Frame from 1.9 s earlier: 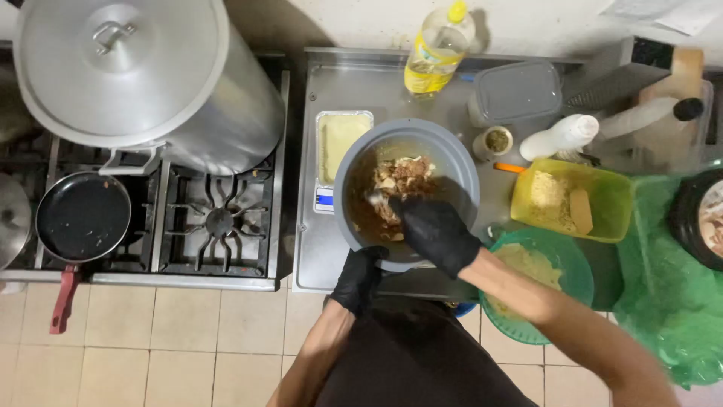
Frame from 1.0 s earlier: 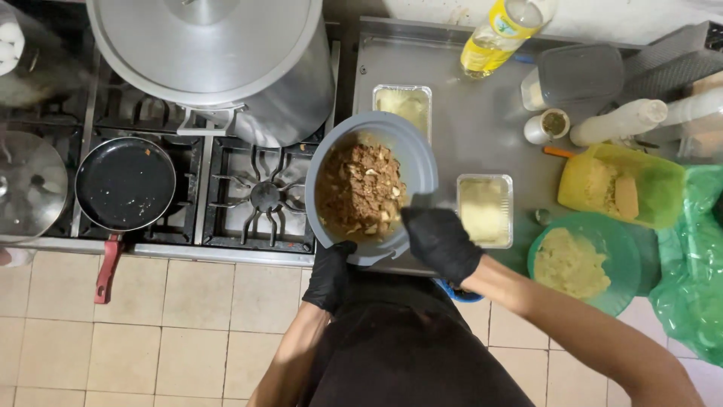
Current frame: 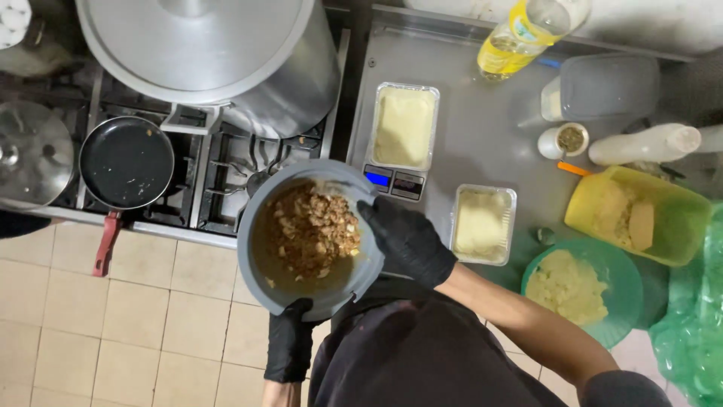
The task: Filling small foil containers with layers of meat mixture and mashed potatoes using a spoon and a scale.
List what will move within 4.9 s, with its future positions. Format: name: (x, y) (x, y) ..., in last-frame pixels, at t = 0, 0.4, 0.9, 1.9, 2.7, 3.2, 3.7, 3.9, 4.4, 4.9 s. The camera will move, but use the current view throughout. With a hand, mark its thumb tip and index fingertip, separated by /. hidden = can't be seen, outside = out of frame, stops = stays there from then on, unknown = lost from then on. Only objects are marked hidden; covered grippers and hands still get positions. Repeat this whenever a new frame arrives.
grey plastic mixing bowl: (312, 240) (339, 183) (323, 185) (333, 189) (325, 191) (319, 193) (348, 184) (349, 180) (328, 192) (335, 189)
metal spoon: (345, 193) (367, 201) (376, 159) (353, 167) (398, 139) (371, 149) (349, 197) (359, 184) (410, 123) (353, 159)
left hand: (305, 301)/(307, 294) (329, 248)/(324, 234) (325, 257)/(328, 245) (325, 249)/(315, 233) (317, 248)/(317, 236) (310, 251)/(307, 237) (332, 241)/(324, 227) (335, 238)/(332, 231) (317, 255)/(324, 250) (323, 249)/(319, 237)
right hand: (378, 226)/(359, 207) (376, 205)/(373, 206) (392, 162)/(387, 159) (377, 193)/(365, 178) (418, 154)/(412, 149) (394, 164)/(387, 154) (361, 200)/(357, 194) (376, 191)/(371, 184) (422, 135)/(418, 128) (371, 184)/(362, 175)

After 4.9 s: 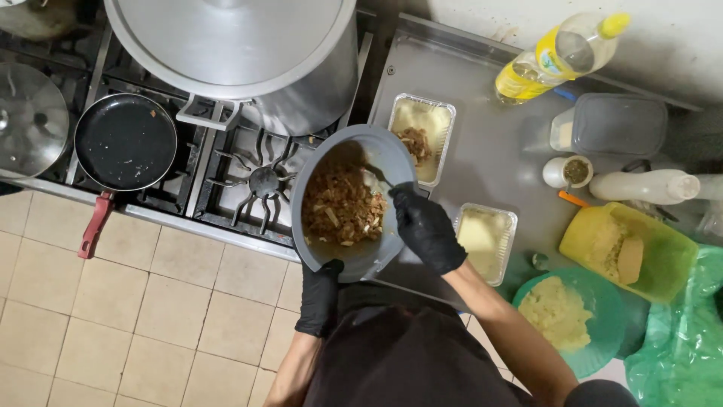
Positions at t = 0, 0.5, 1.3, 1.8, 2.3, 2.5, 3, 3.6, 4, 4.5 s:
grey plastic mixing bowl: (354, 203) (368, 198) (337, 203) (366, 186) (360, 185) (344, 195) (341, 199) (372, 196) (362, 194) (307, 213)
metal spoon: (382, 181) (366, 204) (390, 176) (376, 216) (428, 182) (442, 155) (391, 174) (358, 208) (407, 192) (434, 151)
left hand: (337, 263)/(332, 249) (346, 255)/(340, 243) (323, 262)/(319, 246) (346, 244)/(337, 227) (340, 244)/(338, 235) (335, 263)/(337, 252) (328, 257)/(322, 240) (345, 252)/(338, 240) (338, 251)/(345, 247) (296, 272)/(294, 260)
right hand: (397, 208)/(389, 198) (384, 214)/(379, 206) (417, 200)/(410, 187) (386, 220)/(381, 213) (442, 194)/(433, 183) (454, 167)/(446, 159) (416, 204)/(405, 184) (373, 216)/(366, 208) (429, 207)/(417, 196) (449, 177)/(444, 163)

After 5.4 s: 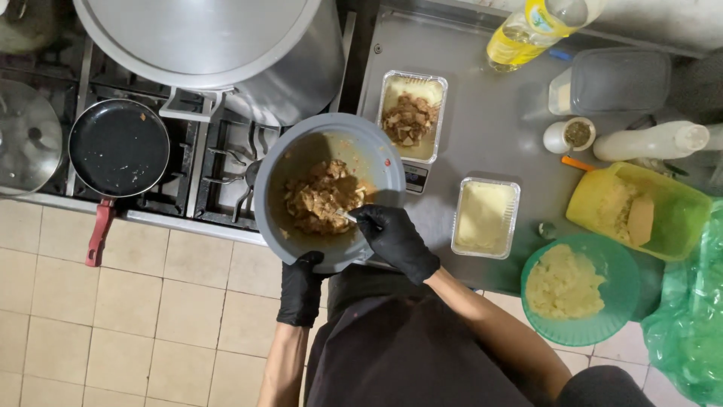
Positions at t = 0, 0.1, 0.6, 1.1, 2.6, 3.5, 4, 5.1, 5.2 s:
grey plastic mixing bowl: (330, 192) (324, 196) (320, 199) (314, 199) (300, 206) (308, 208) (308, 211) (295, 221) (294, 221)
metal spoon: (347, 216) (349, 218) (379, 214) (432, 116) (397, 161) (434, 96) (417, 109) (439, 116) (444, 106)
left hand: (317, 255)/(315, 246) (313, 258)/(314, 253) (313, 260)/(317, 258) (313, 261)/(315, 259) (298, 266)/(301, 263) (303, 273)/(307, 271) (311, 280)/(310, 273) (305, 289)/(298, 280) (305, 290)/(300, 281)
right hand: (360, 222)/(352, 211) (361, 224)/(352, 213) (392, 219)/(383, 210) (446, 141)/(440, 128) (423, 187)/(421, 178) (455, 105)/(449, 103) (437, 120)/(433, 117) (454, 126)/(451, 125) (456, 125)/(455, 127)

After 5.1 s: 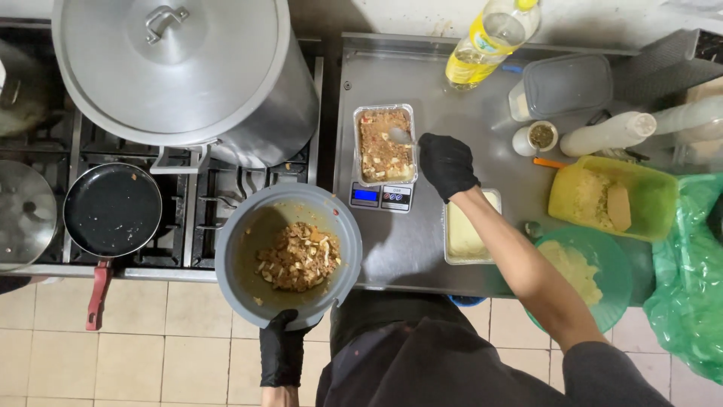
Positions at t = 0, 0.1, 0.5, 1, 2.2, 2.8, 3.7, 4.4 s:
grey plastic mixing bowl: (288, 256) (287, 255) (285, 258) (283, 259) (282, 247) (276, 251) (278, 251) (304, 233)
metal spoon: (409, 140) (413, 131) (404, 139) (402, 147) (384, 118) (421, 136) (409, 123) (486, 123)
foil container with mashed potato: (385, 144) (385, 144) (385, 144) (385, 144) (385, 144) (385, 144) (389, 145) (456, 134)
left hand: (305, 322)/(298, 314) (305, 322)/(299, 315) (303, 323)/(298, 317) (303, 320)/(301, 317) (297, 309)/(297, 305) (302, 316)/(291, 310) (300, 317)/(293, 312) (313, 303)/(308, 296)
right hand: (424, 147)/(421, 147) (426, 146)/(425, 148) (424, 150)/(420, 149) (430, 143)/(421, 143) (408, 119)/(401, 118) (419, 151)/(433, 152) (417, 135)/(420, 136) (483, 128)/(485, 128)

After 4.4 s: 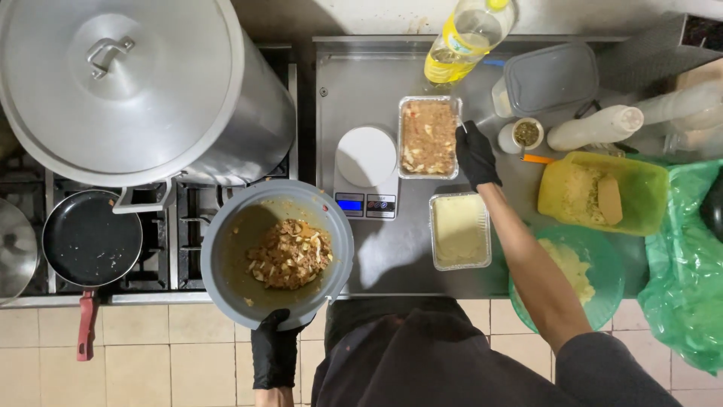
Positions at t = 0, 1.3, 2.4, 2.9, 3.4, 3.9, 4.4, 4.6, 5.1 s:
grey plastic mixing bowl: (277, 254) (261, 283) (266, 281) (369, 285) (375, 273) (375, 273) (375, 273) (373, 274) (367, 276)
metal spoon: (461, 122) (334, 102) (422, 192) (444, 162) (426, 152) (396, 143) (413, 191) (392, 196) (373, 206)
foil container with mashed potato: (460, 231) (365, 148) stops
left hand: (294, 321)/(290, 314) (288, 345)/(282, 340) (285, 341)/(286, 338) (334, 320)/(337, 312) (319, 209)/(310, 195) (333, 157)/(330, 157) (320, 224)/(317, 218) (329, 281)/(316, 263) (344, 311)/(344, 303)
right hand: (458, 128)/(461, 128) (352, 114)/(353, 106) (422, 199)/(421, 192) (439, 174)/(435, 175) (422, 161)/(417, 162) (394, 155)/(397, 165) (424, 210)/(421, 191) (405, 206)/(399, 199) (393, 217)/(377, 202)

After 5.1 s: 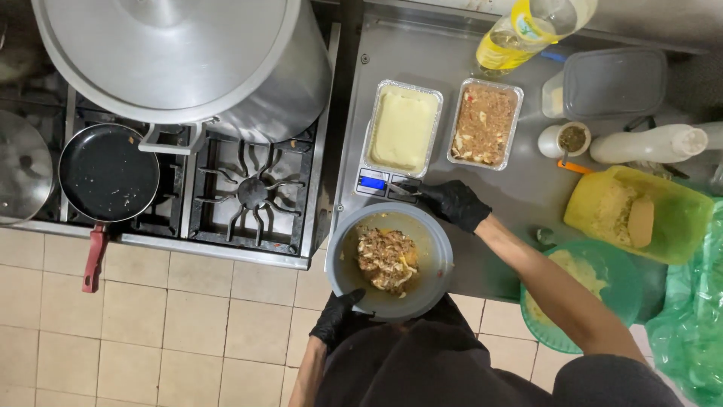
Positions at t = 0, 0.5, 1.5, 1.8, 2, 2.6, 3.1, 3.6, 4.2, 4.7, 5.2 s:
grey plastic mixing bowl: (389, 260) (385, 261) (384, 162) (388, 135) (391, 120) (403, 101) (411, 103) (402, 114) (393, 111) (389, 106) (388, 105)
metal spoon: (407, 190) (466, 198) (378, 202) (392, 164) (392, 152) (430, 136) (398, 165) (414, 144) (418, 149) (396, 158) (433, 144)
left hand: (361, 290)/(360, 282) (359, 304)/(359, 291) (350, 223)/(309, 168) (351, 197)/(306, 141) (363, 172)/(315, 125) (351, 167)/(319, 111) (365, 150)/(330, 116) (363, 161)/(331, 122) (356, 170)/(316, 119) (348, 148)/(311, 116) (348, 169)/(318, 121)
right hand: (426, 205)/(412, 187) (480, 207)/(476, 203) (398, 221)/(380, 202) (407, 189)/(385, 165) (414, 177)/(396, 154) (455, 166)/(443, 143) (420, 187)/(402, 168) (430, 167)/(416, 142) (444, 178)/(432, 155) (411, 180)/(400, 161) (451, 169)/(445, 152)

